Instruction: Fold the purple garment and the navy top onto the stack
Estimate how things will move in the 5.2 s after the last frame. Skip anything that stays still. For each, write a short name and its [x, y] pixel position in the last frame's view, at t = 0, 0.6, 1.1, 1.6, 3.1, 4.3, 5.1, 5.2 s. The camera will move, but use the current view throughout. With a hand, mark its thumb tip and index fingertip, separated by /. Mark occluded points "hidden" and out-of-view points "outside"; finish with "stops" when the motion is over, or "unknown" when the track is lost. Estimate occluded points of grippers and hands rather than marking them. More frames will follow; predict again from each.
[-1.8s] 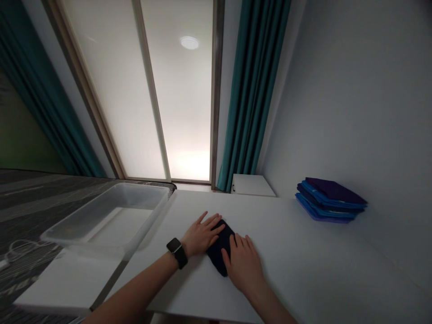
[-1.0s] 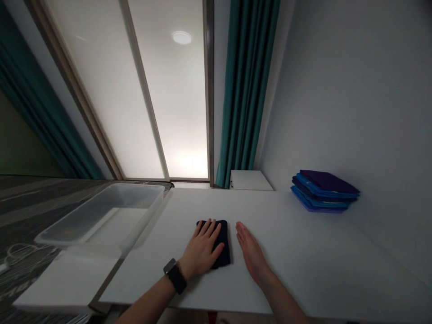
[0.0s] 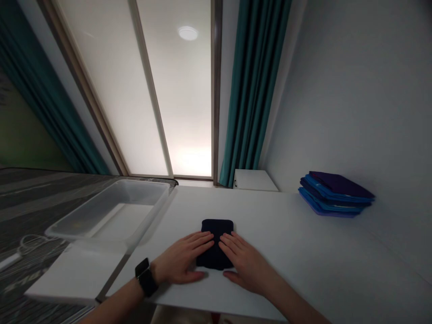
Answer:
folded navy top: [216, 243] [220, 241] [219, 239] [225, 239] [223, 236] [225, 237] stops
left hand: [201, 271]/[216, 243] [215, 253]/[225, 239] [216, 219]/[213, 217] [231, 245]/[233, 223] [242, 253]/[236, 230] [226, 264]/[234, 258] [215, 216]/[214, 224] [215, 217]/[214, 224]
right hand: [228, 273]/[217, 246] [234, 268]/[224, 235] [228, 231]/[232, 214] [232, 229]/[231, 219] [236, 220]/[233, 214] [231, 214]/[229, 215] [215, 239]/[216, 219] [216, 239]/[216, 220]

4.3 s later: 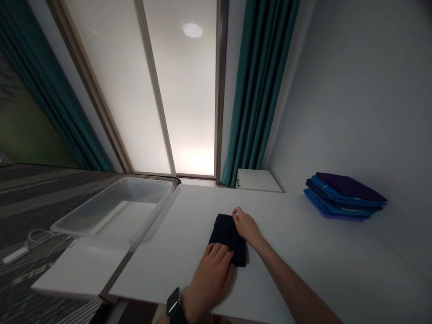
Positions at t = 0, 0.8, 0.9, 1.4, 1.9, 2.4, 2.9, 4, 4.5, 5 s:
left hand: [230, 266]/[238, 260] [218, 217]/[217, 224] [218, 217]/[217, 224] [218, 218]/[222, 220] [222, 219]/[223, 220] [231, 218]/[229, 220] [229, 216]/[228, 219] [248, 249]/[240, 221] [249, 250]/[241, 220] [239, 244]/[248, 233]
right hand: [234, 215]/[233, 216] [218, 240]/[219, 219] [220, 240]/[219, 220] [232, 258]/[218, 245] [251, 252]/[228, 236] [255, 254]/[236, 231] [246, 241]/[246, 226] [253, 249]/[246, 248] [254, 249]/[250, 247] [251, 248]/[249, 241]

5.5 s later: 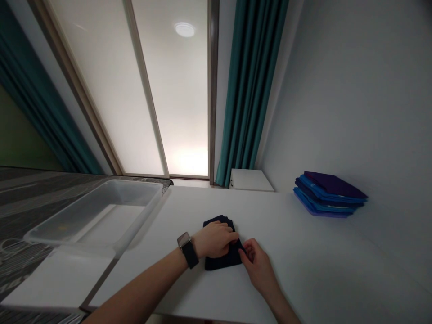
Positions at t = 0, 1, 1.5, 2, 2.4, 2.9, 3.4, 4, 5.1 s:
left hand: [228, 245]/[233, 246] [225, 248]/[228, 250] [229, 245]/[234, 244] [232, 242]/[234, 238] [225, 245]/[230, 245] [228, 249]/[229, 247] [234, 255]/[236, 238] [230, 235]/[232, 218] [214, 224]/[213, 210]
right hand: [240, 249]/[243, 252] [240, 259]/[228, 253] [242, 268]/[231, 261] [249, 270]/[233, 258] [240, 254]/[238, 254] [240, 253]/[239, 254] [250, 251]/[248, 259] [246, 262]/[240, 264] [238, 232]/[233, 224]

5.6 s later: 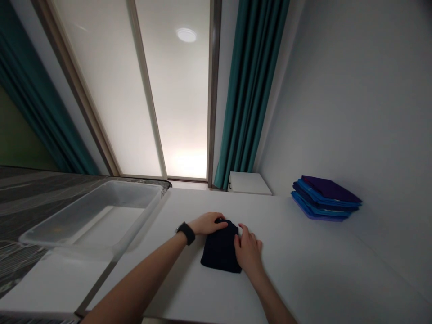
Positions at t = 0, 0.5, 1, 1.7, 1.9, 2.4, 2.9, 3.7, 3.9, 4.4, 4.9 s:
folded navy top: [221, 245] [222, 250] [221, 246] [244, 233] [251, 215] [252, 225] [268, 215] [342, 173] [340, 176] [335, 179] [337, 179]
left hand: [227, 224]/[227, 222] [232, 235]/[232, 233] [228, 221]/[225, 221] [238, 221]/[233, 217] [240, 220]/[239, 217] [241, 236]/[243, 238] [253, 222]/[259, 220] [313, 176]/[317, 173] [315, 175]/[320, 173] [310, 178]/[316, 177] [312, 179]/[318, 178]
right hand: [238, 235]/[238, 226] [234, 234]/[237, 230] [228, 233]/[225, 224] [252, 235]/[249, 232] [259, 223]/[254, 219] [266, 240]/[252, 232] [281, 228]/[272, 222] [344, 188]/[331, 182] [340, 187]/[329, 181] [343, 193]/[333, 185] [348, 195]/[334, 186]

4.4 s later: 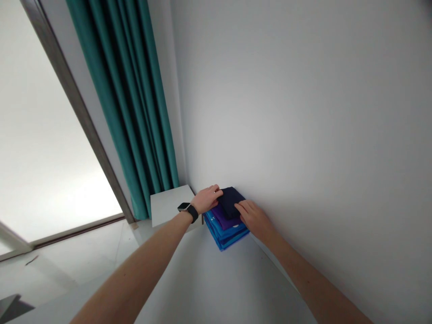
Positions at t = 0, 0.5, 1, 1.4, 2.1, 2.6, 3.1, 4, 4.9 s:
left hand: [216, 200]/[221, 197] [217, 201]/[223, 199] [214, 201]/[216, 192] [216, 218]/[213, 203] [218, 219]/[214, 203] [227, 236]/[226, 216] [225, 235]/[224, 216] [225, 235]/[226, 216] [222, 243]/[230, 227]
right hand: [244, 212]/[235, 206] [248, 213]/[236, 207] [236, 192]/[229, 189] [220, 202]/[218, 191] [221, 204]/[219, 192] [224, 200]/[222, 188] [232, 215]/[226, 197] [228, 213]/[223, 198] [221, 205]/[219, 194]

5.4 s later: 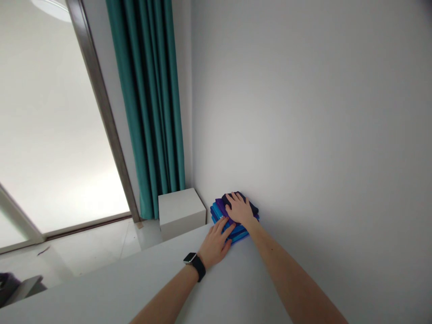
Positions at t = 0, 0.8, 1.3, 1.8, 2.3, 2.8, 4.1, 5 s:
left hand: [229, 239]/[236, 225] [229, 239]/[237, 225] [228, 239]/[236, 225] [228, 239]/[236, 224] [228, 239]/[236, 224] [226, 241]/[235, 226] [205, 254]/[209, 253] [181, 275]/[186, 273]
right hand: [228, 204]/[227, 194] [261, 220]/[259, 208] [258, 218]/[259, 208] [251, 215]/[254, 204] [250, 217]/[249, 205] [251, 223]/[251, 212] [217, 234]/[218, 223] [200, 263]/[202, 250]

